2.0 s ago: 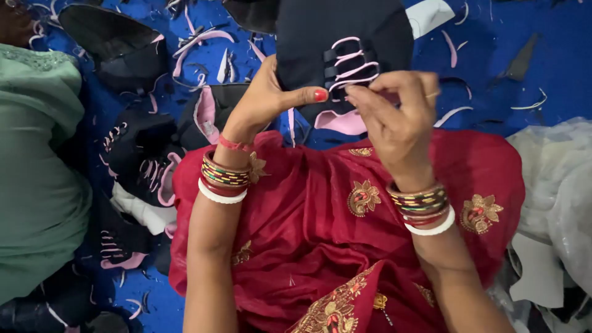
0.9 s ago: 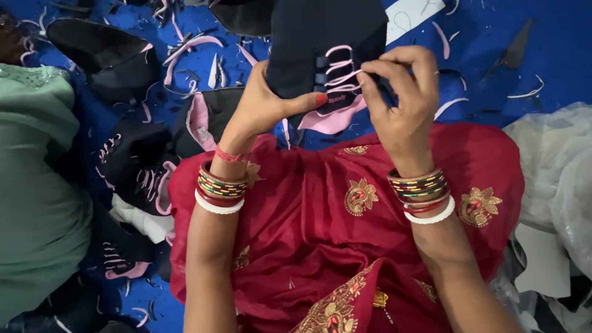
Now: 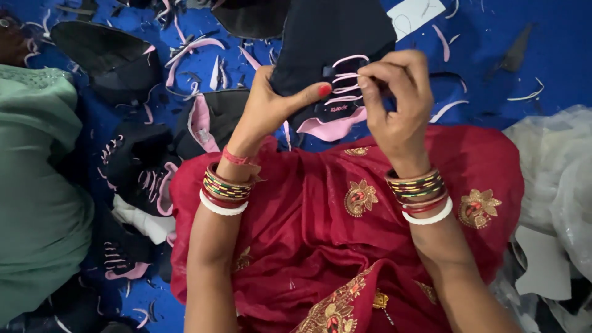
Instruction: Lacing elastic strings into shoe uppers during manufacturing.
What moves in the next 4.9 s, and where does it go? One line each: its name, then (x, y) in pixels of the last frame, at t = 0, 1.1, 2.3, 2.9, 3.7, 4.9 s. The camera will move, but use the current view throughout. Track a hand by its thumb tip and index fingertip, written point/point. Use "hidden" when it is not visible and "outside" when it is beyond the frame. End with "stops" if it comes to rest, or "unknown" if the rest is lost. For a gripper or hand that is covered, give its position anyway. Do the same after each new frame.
navy shoe upper with pink laces: (333, 61) (331, 63) (333, 54) (338, 54) (331, 58) (351, 73)
left hand: (326, 91)/(323, 83) (323, 83)/(323, 82) (328, 76)/(326, 73) (335, 84)/(330, 76) (321, 77)/(318, 67) (318, 89)/(323, 60)
right hand: (360, 76)/(367, 75) (348, 90)/(357, 78) (342, 99)/(338, 85) (343, 95)/(348, 86) (346, 90)/(349, 80) (388, 80)/(385, 52)

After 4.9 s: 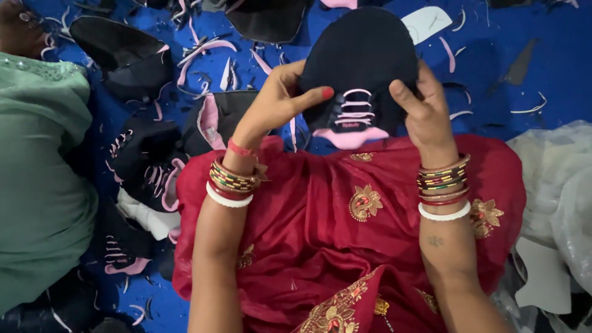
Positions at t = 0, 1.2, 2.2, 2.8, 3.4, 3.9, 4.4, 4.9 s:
navy shoe upper with pink laces: (359, 76) (364, 50) hidden hidden hidden hidden hidden hidden
navy shoe upper with pink laces: (216, 120) (216, 120) (216, 120) (227, 106) (382, 73) (351, 68) (331, 68) (335, 74)
left hand: (327, 91)/(332, 63) (324, 85)/(292, 23) (32, 51)/(26, 40) (208, 98)/(182, 81) (297, 82)/(313, 114) (312, 91)/(309, 53) (307, 104)/(306, 61) (322, 114)/(319, 70)
right hand: (395, 83)/(393, 56) (387, 83)/(393, 48) (409, 92)/(405, 87) (375, 90)/(371, 82) (422, 68)/(406, 47) (411, 74)/(392, 54) (383, 82)/(394, 62) (342, 108)/(342, 101)

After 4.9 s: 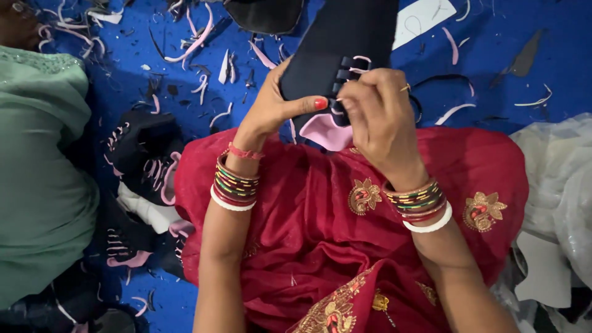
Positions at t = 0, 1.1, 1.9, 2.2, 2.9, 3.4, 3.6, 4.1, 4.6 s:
navy shoe upper with pink laces: (340, 67) (345, 66) (344, 70) (342, 68) (348, 74) (352, 82) (344, 78) (337, 80) (334, 74)
left hand: (324, 105)/(322, 58) (326, 109)/(322, 77) (330, 101)/(329, 89) (325, 97)/(323, 85) (330, 106)/(330, 90) (335, 104)/(334, 96) (328, 95)/(327, 95) (324, 92)/(324, 93) (322, 87)/(320, 85)
right hand: (345, 100)/(345, 93) (368, 86)/(373, 80) (357, 83)/(363, 73) (372, 75)/(381, 72) (375, 73)/(381, 67) (349, 88)/(357, 83) (359, 86)/(359, 76) (354, 95)/(362, 91) (380, 82)/(384, 77)

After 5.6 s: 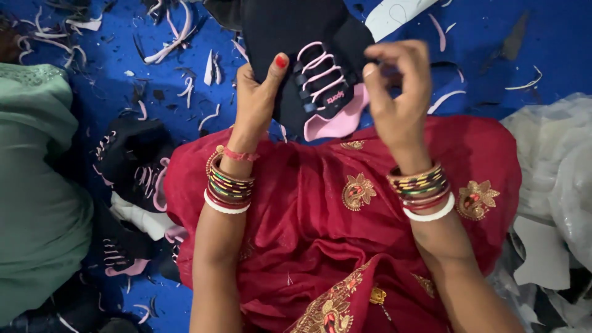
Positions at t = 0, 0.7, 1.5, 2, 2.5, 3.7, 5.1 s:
navy shoe upper with pink laces: (307, 61) (337, 61) (312, 54) (316, 59) (314, 61) (307, 60) (324, 54)
left hand: (284, 61)/(291, 68) (313, 99)/(310, 57) (306, 81)/(300, 55) (312, 82)/(305, 54) (315, 97)/(305, 61) (290, 68)/(291, 58) (284, 84)/(308, 78)
right hand: (363, 70)/(366, 54) (389, 51)/(389, 31) (351, 82)/(359, 78) (333, 94)/(330, 84) (350, 83)/(356, 77) (347, 82)/(353, 71) (380, 65)/(369, 50)

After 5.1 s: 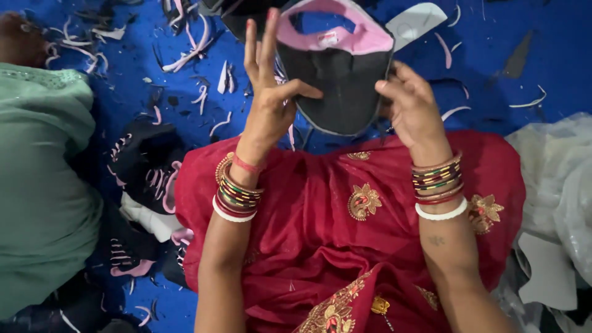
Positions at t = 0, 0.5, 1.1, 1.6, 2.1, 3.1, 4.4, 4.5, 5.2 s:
navy shoe upper with pink laces: (335, 67) (274, 152) hidden hidden hidden hidden hidden hidden hidden
navy shoe upper with pink laces: (139, 148) (139, 148) (135, 151) (272, 37) (364, 80) (344, 83) (373, 85) (384, 88) (391, 80)
left hand: (296, 93)/(319, 87) (255, 129)/(270, 98) (169, 118)/(144, 83) (245, 48)/(235, 18) (310, 104)/(320, 73) (311, 85)/(319, 81) (304, 75)/(326, 58) (312, 81)/(319, 85) (316, 61)/(326, 57)
right hand: (387, 79)/(376, 66) (434, 64)/(427, 59) (391, 78)/(388, 71) (313, 119)/(326, 89) (387, 102)/(385, 70) (404, 67)/(402, 63) (424, 53)/(419, 37) (439, 50)/(435, 32) (438, 51)/(424, 56)

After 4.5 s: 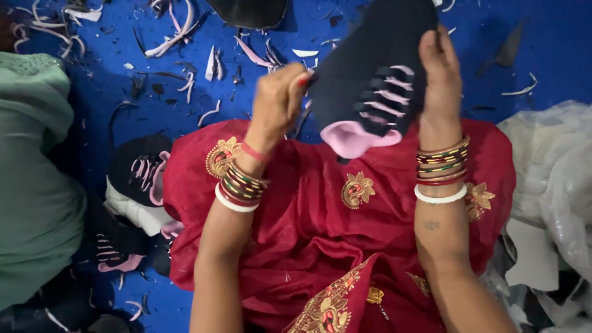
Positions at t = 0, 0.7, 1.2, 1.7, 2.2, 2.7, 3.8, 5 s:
navy shoe upper with pink laces: (375, 79) (381, 70) (325, 74) (288, 149) hidden hidden hidden hidden
navy shoe upper with pink laces: (140, 170) (140, 170) (140, 170) (140, 170) (140, 170) (138, 67) (343, 49) (328, 46)
left hand: (300, 71)/(308, 76) (304, 50)/(314, 46) (293, 65)/(300, 44) (267, 120)/(272, 90) (121, 100)/(112, 70) (154, 68)/(139, 22) (310, 80)/(314, 60) (323, 81)/(319, 68)
right hand: (429, 39)/(425, 20) (428, 39)/(414, 45) (340, 122)/(329, 122) (436, 47)/(426, 51) (382, 66)/(378, 64) (366, 72)/(360, 71) (393, 48)/(377, 29) (347, 64)/(353, 60)

